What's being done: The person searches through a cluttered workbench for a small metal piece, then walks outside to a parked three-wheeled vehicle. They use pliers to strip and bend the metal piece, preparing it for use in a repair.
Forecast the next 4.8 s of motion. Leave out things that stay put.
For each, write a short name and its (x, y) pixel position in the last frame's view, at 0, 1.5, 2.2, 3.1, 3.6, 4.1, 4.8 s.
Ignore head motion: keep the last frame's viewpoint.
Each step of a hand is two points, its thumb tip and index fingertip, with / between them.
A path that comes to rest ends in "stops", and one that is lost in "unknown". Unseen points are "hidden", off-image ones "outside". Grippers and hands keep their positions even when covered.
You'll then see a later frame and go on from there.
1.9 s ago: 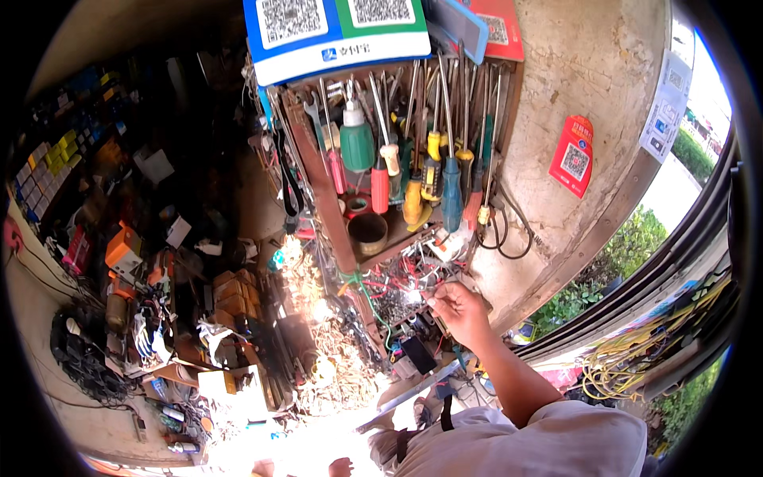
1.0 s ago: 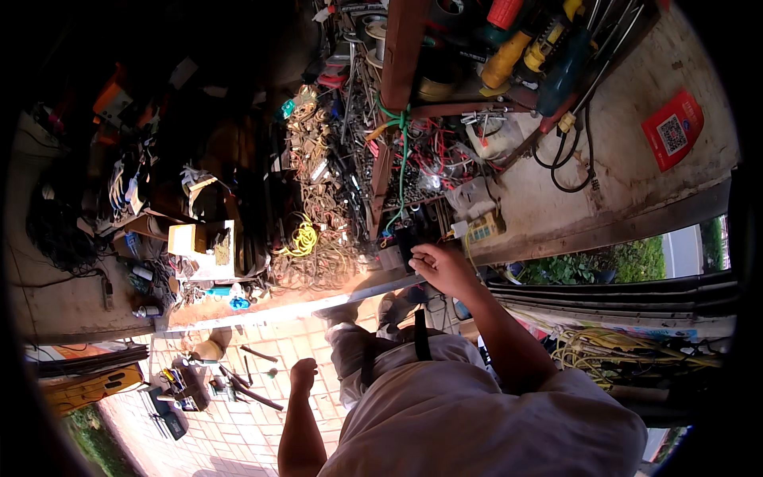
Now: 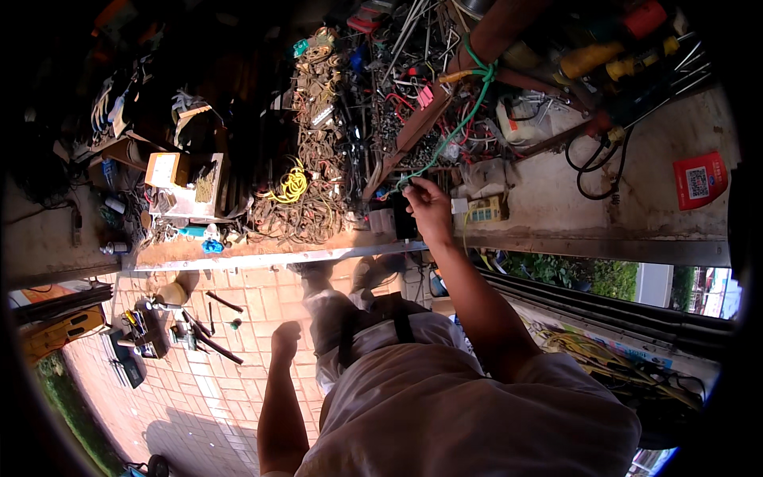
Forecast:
left hand: (294, 327)/(297, 324) (233, 187)/(235, 179) (230, 188)/(232, 182) (229, 189)/(231, 184) (229, 190)/(231, 182) (230, 187)/(230, 183) (231, 190)/(233, 177)
right hand: (406, 186)/(409, 179) (383, 265)/(389, 255) (337, 256)/(343, 252) (336, 241)/(343, 240) (353, 225)/(357, 223) (352, 206)/(358, 211) (357, 231)/(360, 217)

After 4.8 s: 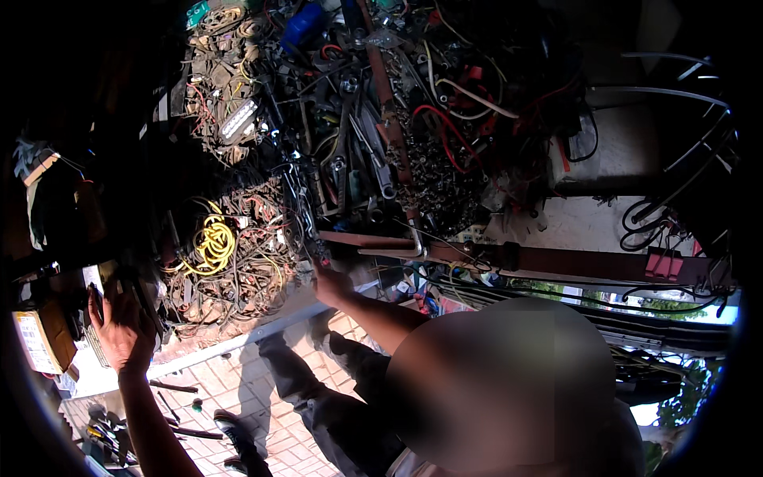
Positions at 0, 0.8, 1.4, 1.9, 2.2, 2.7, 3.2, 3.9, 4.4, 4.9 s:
left hand: (137, 312)/(128, 286) (129, 312)/(125, 299) (127, 313)/(123, 301) (125, 313)/(123, 303) (125, 312)/(121, 301) (126, 312)/(122, 303) (126, 311)/(123, 307) (121, 312)/(115, 303) (124, 310)/(120, 306) (125, 313)/(120, 308)
right hand: (317, 283)/(314, 260) (520, 229)/(512, 227) (455, 183)/(454, 175) (457, 187)/(460, 185) (455, 188)/(455, 180) (449, 211)/(447, 203) (437, 216)/(433, 200) (425, 204)/(428, 194) (431, 202)/(434, 192) (477, 189)/(467, 166)

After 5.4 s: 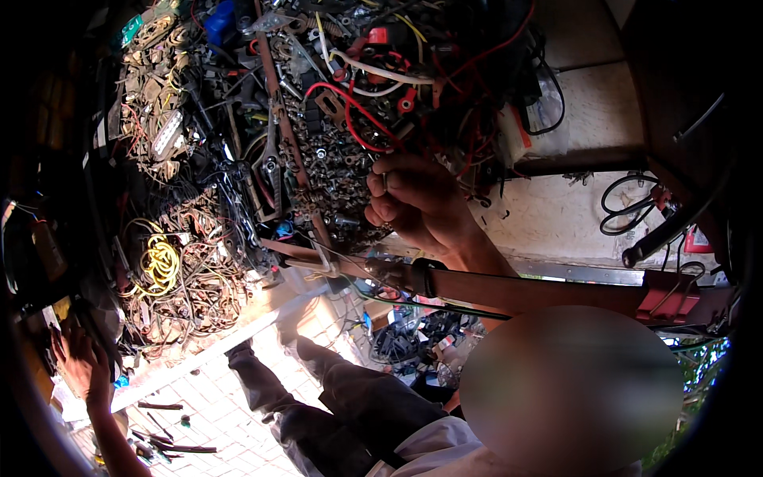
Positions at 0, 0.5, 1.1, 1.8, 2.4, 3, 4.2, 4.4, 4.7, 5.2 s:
small metal screw: (384, 181) (380, 183) (366, 195) (370, 193) (366, 201) (368, 199) hidden hidden (419, 203) hidden
right hand: (396, 181)/(380, 163) (395, 183)/(377, 166) (370, 202)/(365, 195) (373, 206)/(366, 190) (363, 213)/(363, 199) (366, 210)/(363, 201) (378, 215)/(379, 209) (395, 205)/(398, 198) (430, 210)/(426, 199) (412, 223)/(414, 214)

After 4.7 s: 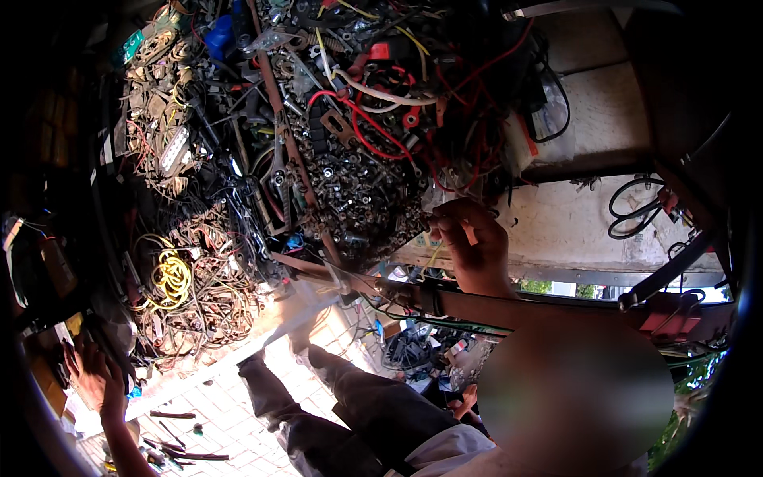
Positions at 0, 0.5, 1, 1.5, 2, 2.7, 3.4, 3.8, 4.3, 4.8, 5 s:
small metal screw: (427, 217) hidden hidden hidden hidden (362, 203) (379, 210) hidden hidden hidden hidden
right hand: (438, 224)/(435, 213) (421, 238)/(423, 228) (371, 224)/(374, 211) (367, 196)/(371, 187) (362, 226)/(355, 212) (366, 207)/(370, 202) (389, 220)/(379, 214) (402, 235)/(406, 222) (388, 260)/(399, 225) (368, 182)/(386, 156) (375, 177)/(392, 145)

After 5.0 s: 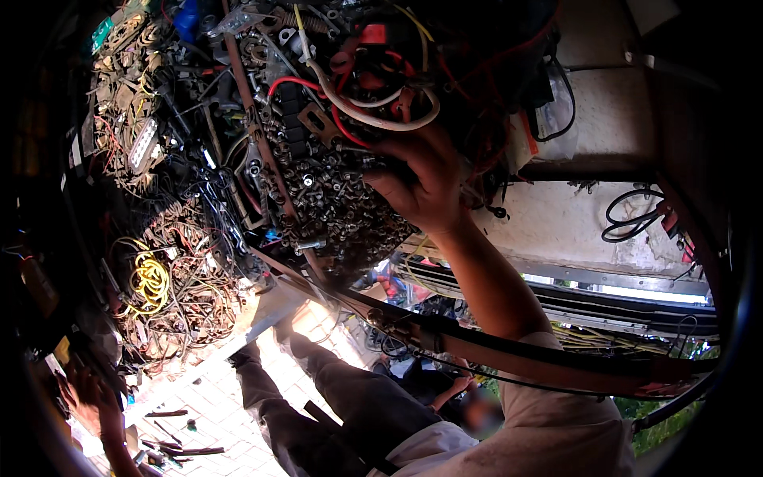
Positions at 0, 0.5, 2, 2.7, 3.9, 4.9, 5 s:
tangle of red and white cables: (372, 101) (374, 84) (374, 84) (374, 84) (410, 81) (415, 81) (418, 86)
left hand: (90, 382)/(89, 378) (89, 383)/(89, 381) (166, 286)/(170, 259) (349, 247)/(368, 237) (379, 187)/(408, 184) (379, 161)/(392, 173) (380, 170)/(394, 180)
right hand: (361, 180)/(380, 144) (389, 263)/(397, 256) (374, 361)/(374, 347) (330, 380)/(330, 370) (332, 379)/(332, 369) (336, 381)/(336, 371) (330, 376)/(330, 366)

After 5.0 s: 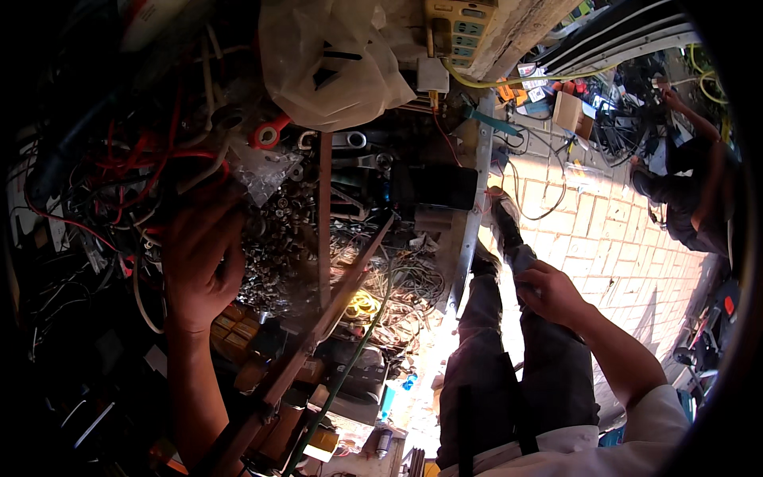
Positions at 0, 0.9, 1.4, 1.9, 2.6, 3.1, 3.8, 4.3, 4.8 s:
small metal screw: hidden hidden hidden hidden (296, 234) (317, 262) hidden hidden hidden
left hand: (227, 233)/(239, 214) (245, 237)/(242, 222) (245, 257)/(240, 234) (274, 294)/(264, 277) (278, 282)/(261, 242) (275, 299)/(259, 264) (250, 294)/(242, 263) (269, 286)/(256, 257) (265, 254)/(256, 240)
right hand: (524, 294)/(522, 280) (417, 190)/(414, 178) (324, 228)/(301, 215) (326, 241)/(291, 228) (349, 249)/(316, 231) (365, 288)/(319, 273) (376, 286)/(335, 268) (385, 283)/(350, 269) (398, 283)/(363, 268)

